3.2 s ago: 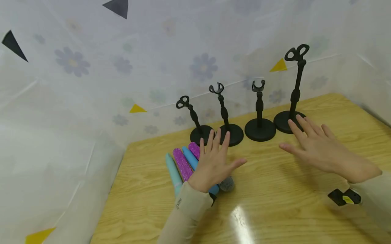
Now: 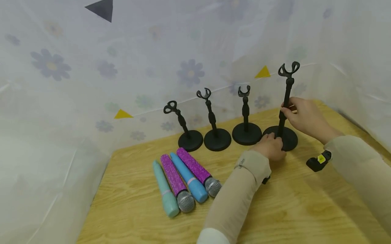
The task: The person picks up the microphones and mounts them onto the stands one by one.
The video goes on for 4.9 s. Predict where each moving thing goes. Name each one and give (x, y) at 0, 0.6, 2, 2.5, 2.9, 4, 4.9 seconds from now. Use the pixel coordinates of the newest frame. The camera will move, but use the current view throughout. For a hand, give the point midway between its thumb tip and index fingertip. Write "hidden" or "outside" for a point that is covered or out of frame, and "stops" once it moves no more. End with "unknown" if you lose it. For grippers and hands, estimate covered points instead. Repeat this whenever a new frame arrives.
black tabletop microphone stand: (284, 113) (279, 126) (253, 147) (248, 150) stops
left hand: (286, 146) (279, 163) (258, 163) (251, 165) (249, 165) (212, 162) (204, 168)
right hand: (282, 108) (278, 122) (252, 146) (246, 151) stops

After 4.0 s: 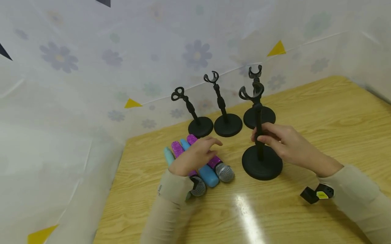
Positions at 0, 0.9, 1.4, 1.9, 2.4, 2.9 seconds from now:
purple glitter microphone with silver mesh head: (212, 159) (212, 157) (213, 157) (214, 155) (210, 143) hidden
left hand: (222, 150) (214, 156) (214, 156) (215, 153) (215, 146) unknown

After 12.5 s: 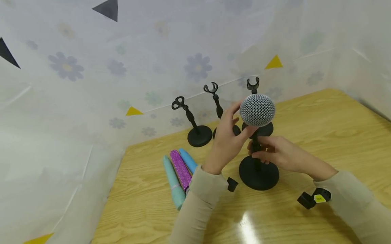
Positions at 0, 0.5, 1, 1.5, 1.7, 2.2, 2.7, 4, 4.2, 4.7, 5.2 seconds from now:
purple glitter microphone with silver mesh head: hidden (256, 111) (256, 111) (257, 110) (256, 112) (254, 126) (253, 127) (250, 121) (254, 119) (255, 105) (254, 103)

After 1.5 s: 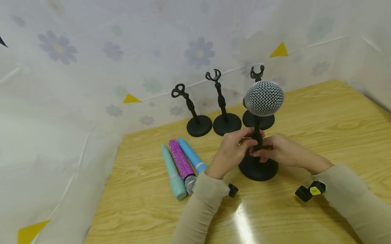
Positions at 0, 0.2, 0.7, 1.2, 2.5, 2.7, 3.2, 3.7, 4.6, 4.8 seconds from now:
purple glitter microphone with silver mesh head: (262, 100) (260, 102) (258, 117) (257, 117) (255, 111) (259, 109) (260, 94) (260, 91) (260, 92) (262, 93)
left hand: (263, 136) (261, 137) (261, 136) (261, 132) (263, 126) (263, 126) (264, 118) (263, 116) (264, 122) (267, 133)

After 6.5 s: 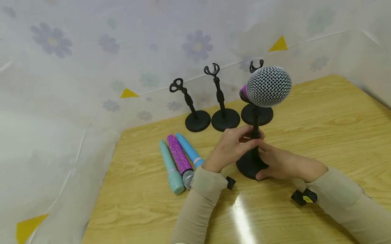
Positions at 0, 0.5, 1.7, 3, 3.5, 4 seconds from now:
black tabletop microphone stand: hidden (255, 135) (255, 138) (272, 127) (289, 115) (298, 103)
purple glitter microphone with silver mesh head: hidden (262, 88) (260, 90) (284, 73) (308, 57) (319, 42)

